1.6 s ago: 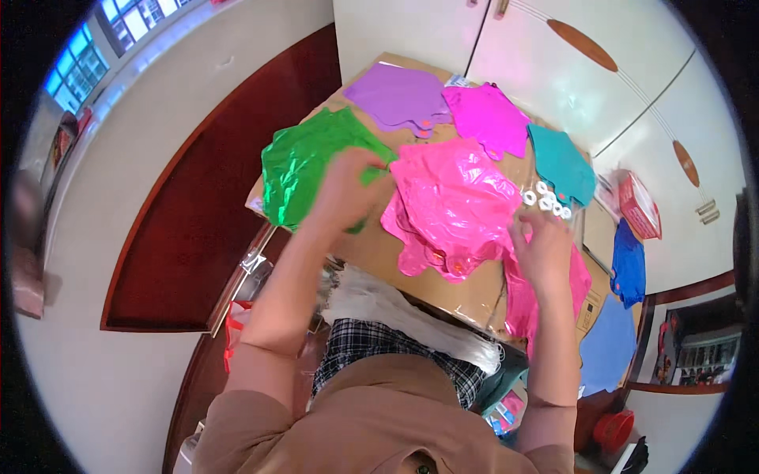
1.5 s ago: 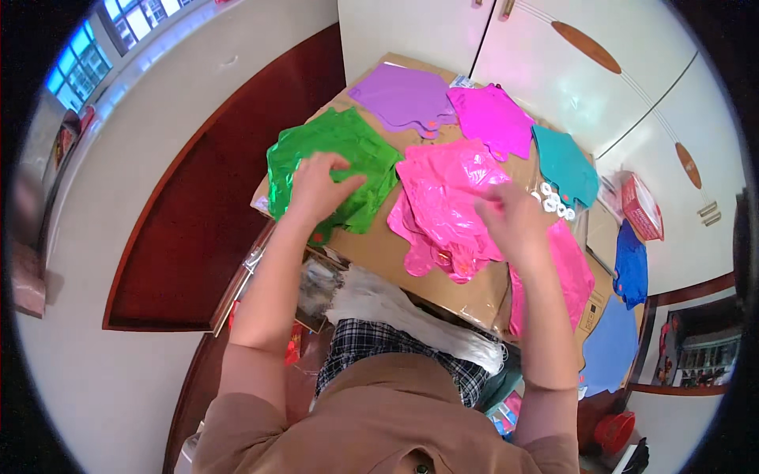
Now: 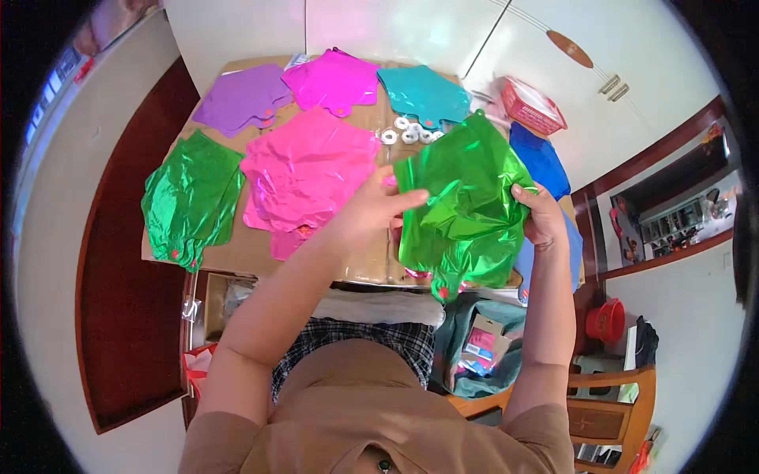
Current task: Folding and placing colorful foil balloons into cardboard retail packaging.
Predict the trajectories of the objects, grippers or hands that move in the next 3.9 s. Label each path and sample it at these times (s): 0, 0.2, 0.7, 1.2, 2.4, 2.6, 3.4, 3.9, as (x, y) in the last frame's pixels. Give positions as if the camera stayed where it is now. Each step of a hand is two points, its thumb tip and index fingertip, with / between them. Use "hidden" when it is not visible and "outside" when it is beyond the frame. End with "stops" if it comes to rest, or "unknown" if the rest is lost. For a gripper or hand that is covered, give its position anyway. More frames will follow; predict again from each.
green foil balloon: (465, 207) (446, 213) (433, 212) (423, 157) stops
purple foil balloon: (244, 98) (244, 98) (244, 98) (244, 98) (238, 97) (243, 94) outside (389, 148)
left hand: (417, 193)/(413, 178) (408, 198)/(408, 181) (372, 197)/(359, 157) (208, 140)/(202, 137) (227, 134)/(214, 118) (225, 126)/(211, 111) (237, 114)/(228, 110) (377, 136)/(388, 138)
right hand: (512, 188)/(507, 176) (502, 190)/(501, 190) (487, 196)/(493, 193) (336, 99)/(348, 94) (233, 120)/(238, 119) (237, 116)/(242, 114) outside (455, 118)/(441, 112)

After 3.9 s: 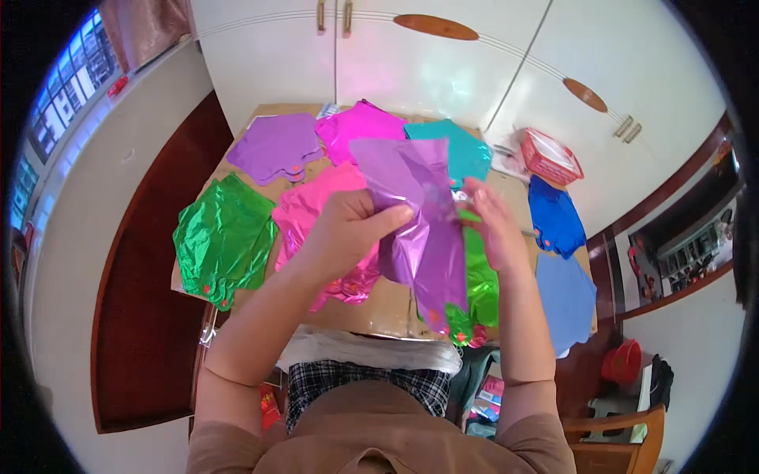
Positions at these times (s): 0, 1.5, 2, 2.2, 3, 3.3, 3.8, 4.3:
purple foil balloon: (417, 223) (170, 209) (255, 214) (356, 227) (459, 272) (461, 272) (431, 284) (431, 284)
purple foil balloon: hidden (292, 101) (273, 150) stops
left hand: (407, 213)/(416, 213) (145, 240)/(148, 231) (231, 219)/(229, 208) (338, 232)/(331, 216) (415, 287)/(403, 238) (421, 288)/(420, 268) (330, 163)/(327, 153) (309, 169)/(305, 165)
right hand: (477, 189)/(464, 180) (272, 118)/(276, 121) (308, 116)/(295, 139) (424, 170)/(410, 178) (508, 266)/(513, 273) (510, 268)/(519, 273) (350, 148)/(364, 145) (349, 156)/(361, 154)

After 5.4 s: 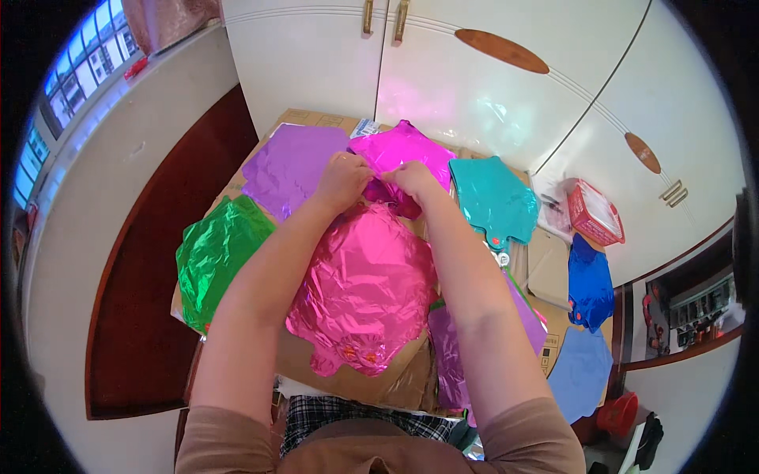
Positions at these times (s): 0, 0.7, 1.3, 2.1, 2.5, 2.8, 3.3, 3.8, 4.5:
magenta foil balloon: (401, 155) (423, 154) (485, 319) (496, 335) (489, 343) (478, 345) (478, 345) (478, 345) hidden
teal foil balloon: (495, 198) (495, 198) (495, 198) (495, 198) (495, 198) (496, 193) (570, 184) (591, 268) (535, 405)
left hand: (368, 178)/(371, 173) (377, 187)/(368, 180) (384, 178)/(378, 164) (465, 352)/(484, 333) (470, 348)/(490, 326) (454, 226)/(457, 213) (467, 219)/(468, 208) (560, 293)/(557, 277) (506, 403)/(510, 372)
right hand: (384, 179)/(389, 177) (446, 138)/(438, 136) (490, 379)/(496, 376) (471, 385)/(477, 382) (497, 222)/(504, 227) (468, 204)/(476, 202) (596, 181)/(586, 171) (557, 315)/(565, 316) (562, 376)/(554, 358)

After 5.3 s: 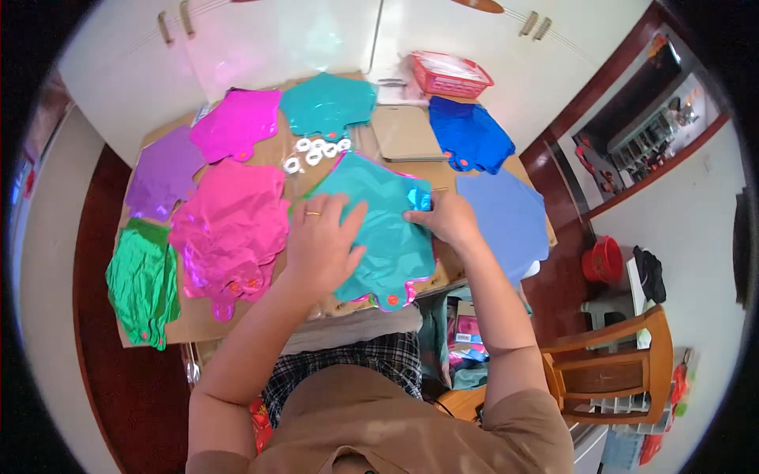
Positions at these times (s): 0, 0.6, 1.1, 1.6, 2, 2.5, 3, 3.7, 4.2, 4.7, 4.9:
dark blue foil balloon: (470, 134) (467, 129) (469, 129) (468, 128) (488, 129) (547, 121) (357, 229) (347, 240) (368, 223) stops
left hand: (357, 247)/(355, 209) (347, 252)/(343, 225) (349, 228)/(345, 207) (435, 136)/(438, 132) (425, 148)/(430, 146) (458, 129)/(455, 124) (335, 240)/(333, 205) (329, 260)/(303, 261) (362, 277)/(357, 252) (411, 235)/(409, 220) (437, 235)/(437, 224)
right hand: (408, 219)/(432, 214) (439, 137)/(455, 142) (445, 136)/(455, 139) (448, 134)/(456, 138) (524, 122)/(514, 120) (542, 138)/(541, 140) (446, 197)/(432, 189) (407, 212)/(419, 206) (455, 192)/(476, 193) (471, 211)/(486, 217) (471, 209)/(485, 216)

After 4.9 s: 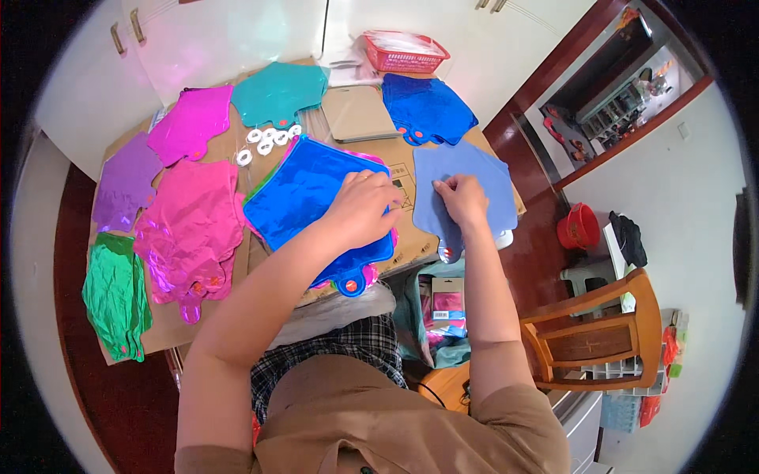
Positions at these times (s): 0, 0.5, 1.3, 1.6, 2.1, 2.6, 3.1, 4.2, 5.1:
pale blue foil balloon: (465, 193) (468, 194) (598, 208) (507, 152) (270, 266) (305, 233) (315, 220) (297, 261) (306, 272)
left hand: (397, 212)/(396, 201) (417, 197)/(419, 186) (424, 207)/(427, 195) (428, 175)/(427, 169) (272, 227)/(273, 211) (277, 229)/(265, 212) (346, 312)/(353, 315) (350, 302)/(354, 307) (355, 319)/(365, 327)
right hand: (433, 184)/(449, 190) (441, 185)/(445, 188) (631, 217)/(625, 198) (493, 165)/(495, 168) (364, 166)/(362, 163) (374, 189)/(380, 157) (387, 181)/(406, 143) (380, 200)/(388, 179) (370, 255)/(367, 243)

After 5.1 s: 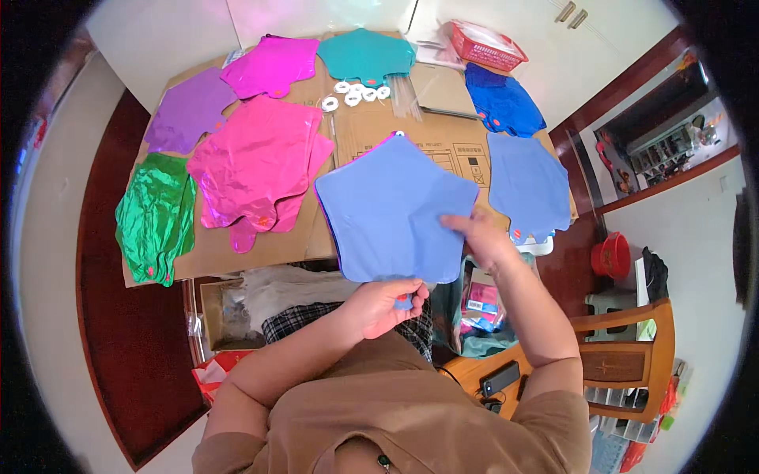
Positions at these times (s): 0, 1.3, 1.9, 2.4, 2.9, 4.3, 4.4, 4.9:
pale blue foil balloon: (396, 211) (400, 214) (398, 210) (402, 199) (402, 201) (422, 199) stops
left hand: (414, 278)/(422, 289) (418, 277)/(426, 283) (418, 269)/(422, 276) (418, 258)/(422, 266) (422, 256)/(427, 264) stops
right hand: (441, 219)/(438, 209) (401, 147)/(395, 143) (401, 140)/(390, 138) (405, 132)/(394, 123) (391, 121)/(364, 93) (399, 188)/(395, 179) stops

